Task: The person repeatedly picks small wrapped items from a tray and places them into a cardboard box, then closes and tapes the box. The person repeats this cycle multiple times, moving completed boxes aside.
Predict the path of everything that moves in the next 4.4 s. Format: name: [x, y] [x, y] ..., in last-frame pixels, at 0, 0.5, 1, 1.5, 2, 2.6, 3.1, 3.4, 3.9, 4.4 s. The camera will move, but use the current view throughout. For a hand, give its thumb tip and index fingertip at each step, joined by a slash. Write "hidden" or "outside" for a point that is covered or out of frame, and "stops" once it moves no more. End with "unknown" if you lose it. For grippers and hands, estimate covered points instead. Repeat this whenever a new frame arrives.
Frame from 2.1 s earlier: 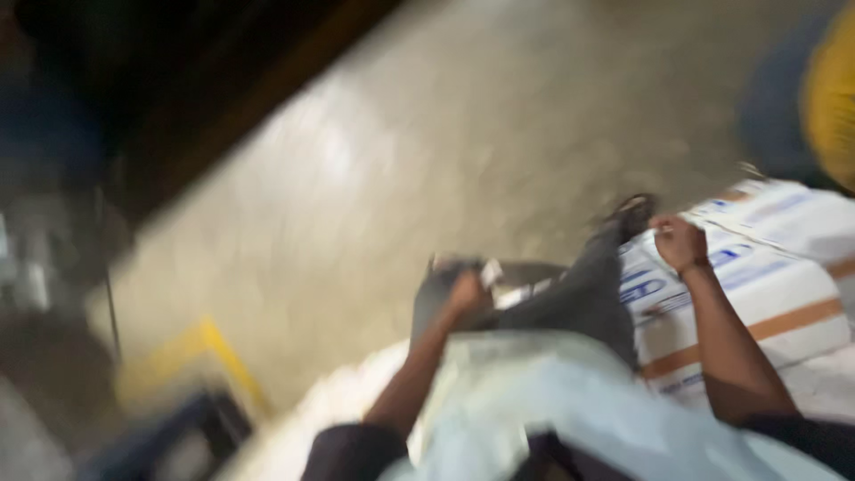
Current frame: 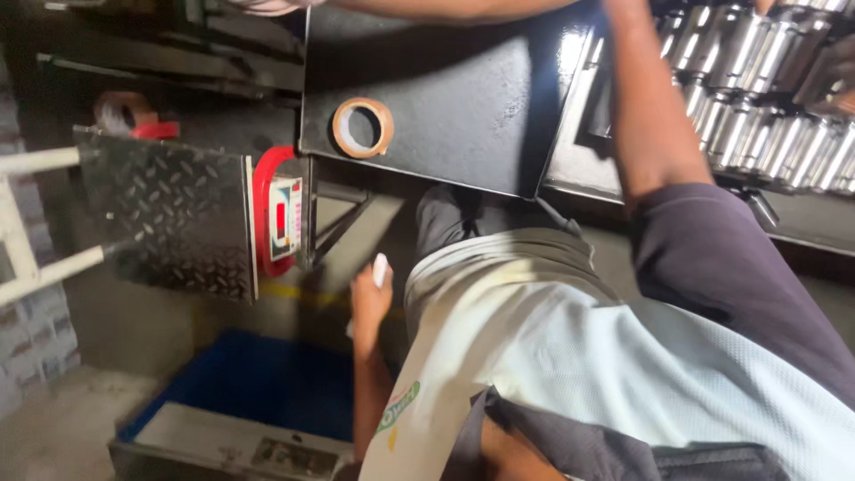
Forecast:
cardboard box with dividers: hidden [495, 109] [518, 112] [516, 112] [523, 124] [514, 131] [509, 130] [511, 136] [515, 141] [515, 153]
folded stack of white plastic bags: [378, 274] [422, 104] [434, 156] [428, 147] [423, 153] [419, 162] [420, 161] [431, 162] [441, 154] [455, 187]
left hand: [391, 261]/[382, 265] [459, 112]/[459, 91] [456, 158]/[465, 142] [450, 144]/[457, 137] [452, 152]/[456, 133] [454, 159]/[448, 152] [455, 157]/[449, 148] [454, 155]/[448, 146] [454, 146]/[448, 136] [467, 167]/[475, 156]

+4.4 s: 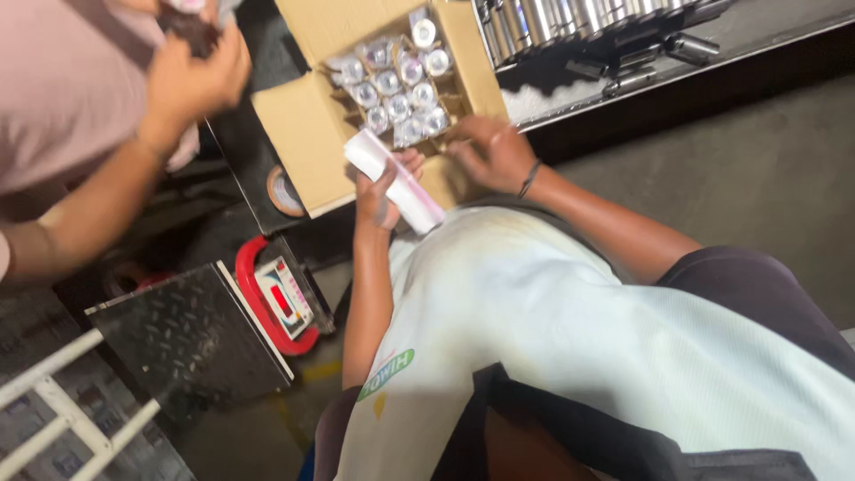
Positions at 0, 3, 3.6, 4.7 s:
folded stack of white plastic bags: [395, 183] [496, 206] [387, 186] [414, 138]
shiny steel cylinder: hidden [496, 181] [407, 152] hidden
left hand: [393, 161]/[398, 147] [491, 216]/[506, 197] [396, 167]/[374, 149] [425, 132]/[416, 126]
right hand: [451, 157]/[448, 141] [472, 24]/[475, 21] [441, 176]/[421, 138] [540, 48]/[538, 56]

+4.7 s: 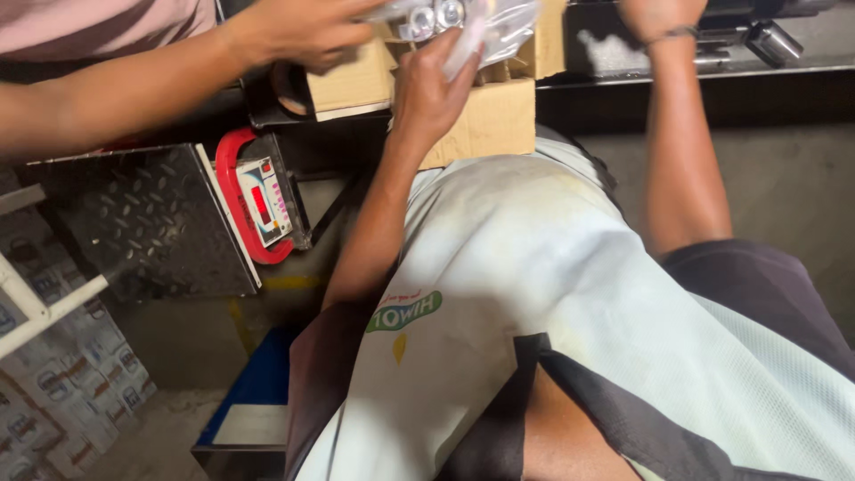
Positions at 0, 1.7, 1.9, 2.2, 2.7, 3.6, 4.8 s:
folded stack of white plastic bags: [461, 56] [436, 51] [446, 48] [460, 93] [388, 137] [374, 115] [463, 32]
shiny steel cylinder: hidden hidden [607, 1] [483, 46] [393, 43] [407, 16] hidden
clear plastic bag: [508, 29] [489, 46] [495, 26] [467, 45] [391, 47] [404, 16] hidden
left hand: [475, 52]/[466, 42] [464, 52]/[451, 55] [467, 43]/[457, 41] [466, 47]/[474, 58] [387, 97]/[390, 97] [381, 87]/[372, 67] [480, 38]/[482, 18]

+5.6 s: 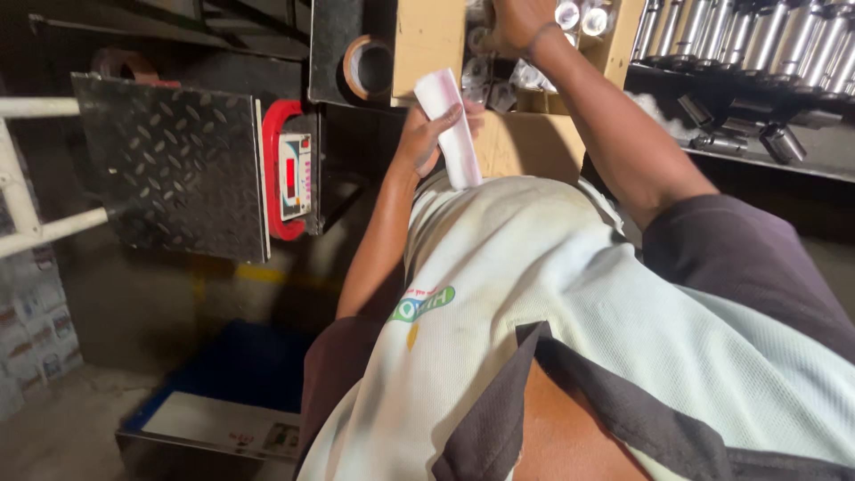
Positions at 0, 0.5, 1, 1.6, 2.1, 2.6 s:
folded stack of white plastic bags: [449, 130] [545, 62] [542, 68] [470, 107] [448, 135] [436, 137]
shiny steel cylinder: hidden hidden hidden [574, 101] [523, 47] hidden
clear plastic bag: hidden [565, 86] [576, 79] [554, 77] [509, 57] hidden
left hand: [459, 105]/[465, 98] [559, 81]/[551, 88] [564, 71]/[552, 82] [484, 54]/[492, 73] [459, 96]/[458, 101] [447, 103]/[440, 96]
right hand: [473, 45]/[495, 25] [607, 94]/[621, 63] unknown

